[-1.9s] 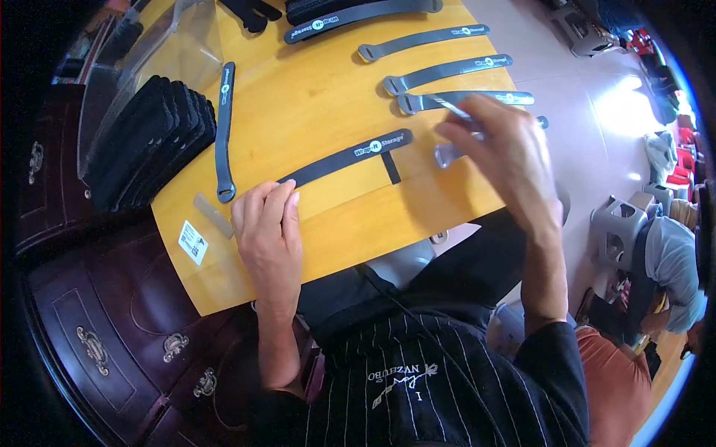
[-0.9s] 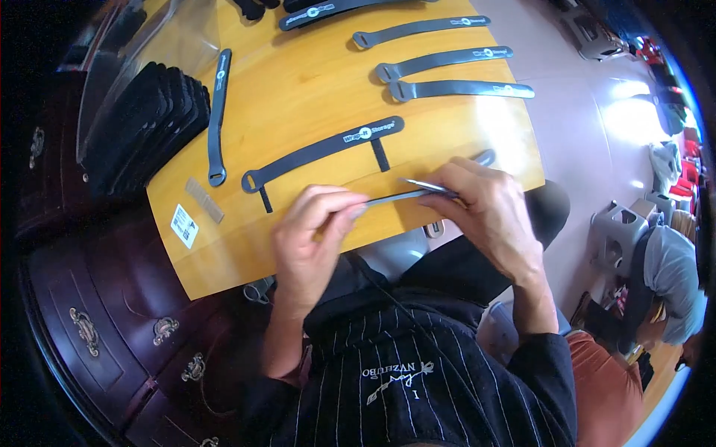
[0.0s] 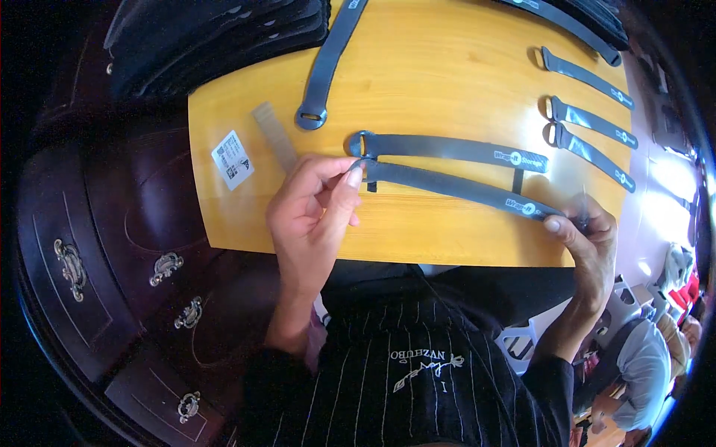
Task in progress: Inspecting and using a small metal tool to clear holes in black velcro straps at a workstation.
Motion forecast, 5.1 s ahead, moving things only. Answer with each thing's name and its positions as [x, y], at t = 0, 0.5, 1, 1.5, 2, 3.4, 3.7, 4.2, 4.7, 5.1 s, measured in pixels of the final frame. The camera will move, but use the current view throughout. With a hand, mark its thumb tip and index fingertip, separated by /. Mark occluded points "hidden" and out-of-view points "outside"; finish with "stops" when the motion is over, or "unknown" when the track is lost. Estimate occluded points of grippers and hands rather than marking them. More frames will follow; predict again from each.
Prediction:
small metal tool: [584, 212] [583, 188] [579, 182] [581, 182] [580, 185] [561, 171] [559, 171] [559, 171] [559, 174] [465, 144]
black velcro strap: [464, 188] [460, 169] [457, 164] [461, 164] [462, 162] [456, 162] [457, 162] [460, 162] [450, 159] [428, 157]
left hand: [356, 178]/[355, 166] [359, 162]/[352, 148] [358, 159]/[354, 145] [360, 158]/[354, 147] [362, 158]/[353, 149] [347, 155]/[345, 153] [348, 154]/[345, 155] [350, 156]/[348, 155] stops
right hand: [549, 220]/[555, 218] [557, 194]/[555, 192] [553, 184]/[556, 198] [553, 183]/[554, 191] [552, 182]/[554, 190] [539, 176]/[543, 180] [538, 174]/[543, 180] [541, 171]/[550, 173] [537, 175]/[546, 171] [463, 160]/[483, 150]

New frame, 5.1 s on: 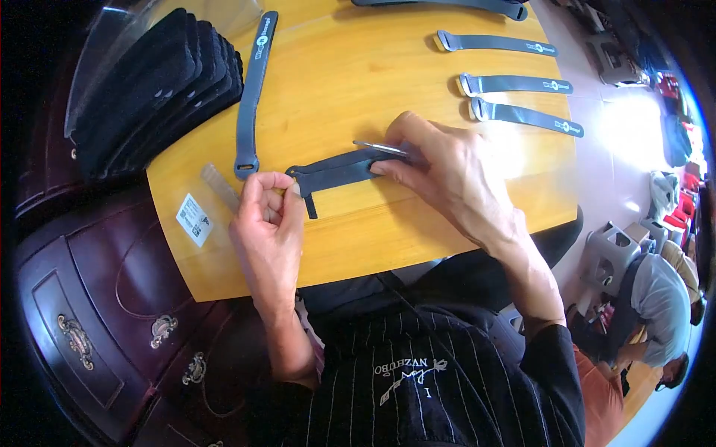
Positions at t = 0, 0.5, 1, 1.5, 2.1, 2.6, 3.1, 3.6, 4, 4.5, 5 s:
small metal tool: [387, 150] [399, 142] [385, 149] [398, 154] [411, 152] [413, 144] [432, 147] hidden hidden hidden hidden
black velcro strap: [358, 172] [375, 166] [373, 170] [380, 170] [381, 168] [382, 162] [386, 163] [389, 158] [380, 160] [406, 157] [383, 170]
left hand: [293, 187]/[289, 185] [367, 178]/[364, 155] [371, 177]/[364, 163] [369, 179]/[359, 166] [370, 175]/[356, 166] [372, 171]/[357, 164] [368, 173]/[351, 165] [359, 170]/[341, 170] [356, 176]/[338, 172] [394, 154]/[380, 151] [401, 149]/[402, 139]
right hand: [389, 165]/[407, 149] [406, 168]/[413, 148] [401, 166]/[412, 150] [405, 174]/[418, 151] [404, 173]/[430, 148] [403, 170]/[429, 135] [431, 167]/[448, 143] [431, 161]/[428, 138] [412, 169]/[427, 144] [459, 171]/[461, 157] [419, 174]/[417, 157]

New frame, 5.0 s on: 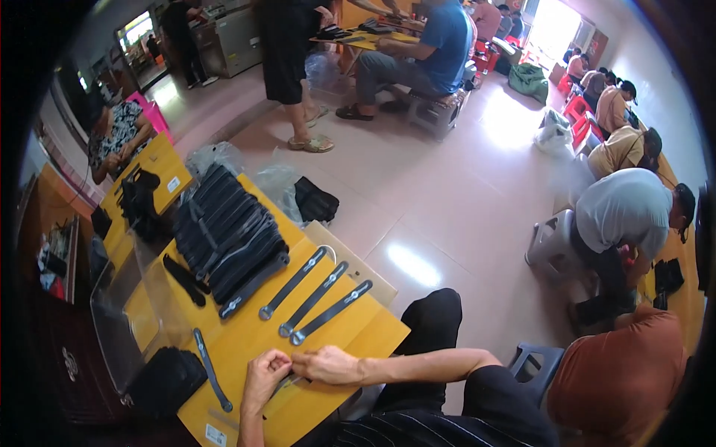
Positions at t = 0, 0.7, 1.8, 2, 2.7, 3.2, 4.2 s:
small metal tool: hidden hidden outside outside outside outside [335, 369]
black velcro strap: [286, 381] [296, 381] [277, 434] [279, 440] outside outside [299, 416]
left hand: [289, 366]/[286, 362] [293, 361]/[290, 359] [302, 356]/[294, 353] [305, 355]/[296, 352] [306, 353]/[295, 352] [273, 390]/[266, 365] [282, 440]/[283, 431]
right hand: [305, 373]/[300, 365] [310, 376]/[300, 366] outside/[291, 446] outside outside outside [327, 387]/[329, 382]

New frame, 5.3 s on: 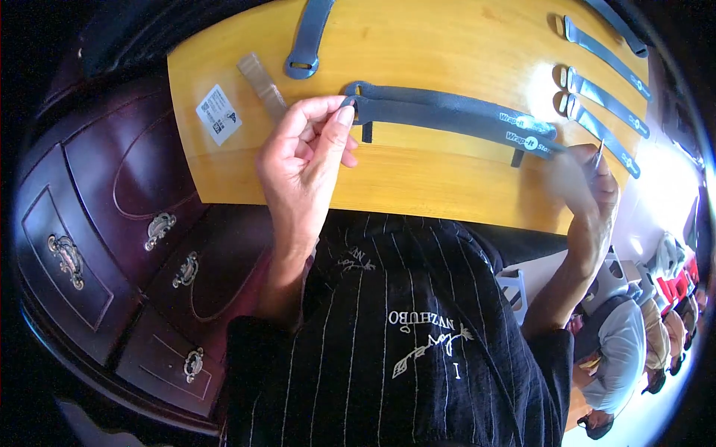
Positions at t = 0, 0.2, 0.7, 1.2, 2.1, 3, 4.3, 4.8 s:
small metal tool: [596, 160] [595, 157] [595, 156] [597, 157] [596, 159] [580, 158] [576, 148] [582, 149]
black velcro strap: [459, 121] [457, 119] [459, 117] [458, 115] [460, 116] [452, 114] [456, 114] [452, 104]
left hand: [350, 114]/[347, 105] [352, 110]/[348, 103] [354, 107]/[347, 106] [355, 105]/[348, 107] [356, 107]/[348, 110] [346, 104]/[340, 107] [353, 108]/[347, 101] [330, 107]/[332, 96]
right hand: [564, 157]/[562, 163] [566, 151]/[562, 158] [561, 149]/[560, 155] [561, 146]/[558, 154] [557, 143]/[555, 154] [541, 142]/[546, 153] [546, 138]/[553, 138] [553, 138]/[557, 135]

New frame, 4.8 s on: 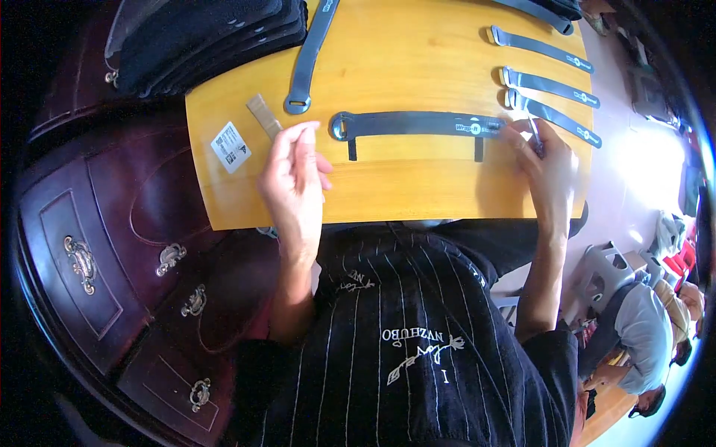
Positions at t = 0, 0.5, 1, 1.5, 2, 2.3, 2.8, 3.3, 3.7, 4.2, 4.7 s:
small metal tool: [535, 133] [436, 116] [554, 123] [545, 155] [534, 188] [456, 224] [524, 190] [546, 183] [543, 169] [539, 152] [539, 149]
black velcro strap: [557, 118] [557, 118] [557, 118] [542, 124] [533, 190] [454, 233] [422, 189] [426, 166] [420, 152] [421, 144] [420, 142]
left hand: [320, 136]/[321, 128] [397, 141]/[406, 126] [385, 142]/[395, 127] [501, 114]/[512, 99] [486, 183]/[498, 169] [400, 215]/[414, 207] [331, 192]/[338, 178] [339, 168]/[339, 152] [336, 148]/[331, 133] [337, 142]/[332, 137] [339, 141]/[332, 138]
right hand: [506, 131]/[512, 129] [427, 122]/[450, 126] [533, 120]/[543, 113] [531, 128]/[541, 125] [523, 192]/[530, 183] [464, 235]/[467, 212] [504, 200]/[508, 196] [519, 188]/[520, 191] [511, 181]/[517, 182] [511, 168]/[516, 173] [513, 156]/[514, 164]

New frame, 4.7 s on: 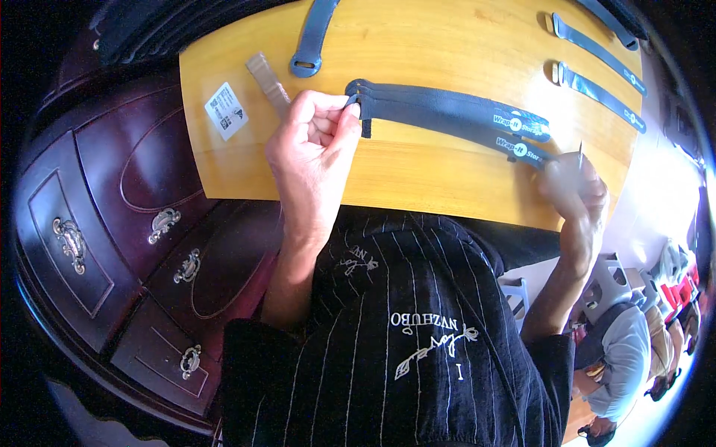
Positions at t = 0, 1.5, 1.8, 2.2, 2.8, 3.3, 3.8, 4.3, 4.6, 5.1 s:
small metal tool: [581, 163] [571, 161] [567, 155] [563, 150] [572, 147] [575, 134] [487, 104] [602, 92] [611, 111] [519, 208]
black velcro strap: [453, 129] [450, 119] [455, 119] [454, 118] [453, 119] [451, 112] [450, 113] [459, 116] stops
black velcro strap: [602, 96] [602, 96] [602, 96] [602, 96] [602, 96] [602, 96] [602, 96] [592, 94] [600, 117] [477, 203]
left hand: [354, 111]/[347, 107] [350, 109]/[337, 101] [346, 111]/[336, 110] [346, 112]/[335, 111] [349, 112]/[344, 111] [341, 110]/[337, 108] [429, 117]/[428, 109] [374, 111]/[371, 98] [349, 90]/[354, 76] [431, 197]/[439, 182]
right hand: [552, 163]/[550, 170] [541, 147]/[543, 162] [536, 143]/[539, 155] [535, 141]/[541, 154] [538, 136]/[549, 143] [543, 132]/[550, 137] [473, 117]/[492, 114] [593, 100]/[599, 90] [602, 119]/[605, 115] [510, 220]/[522, 206]

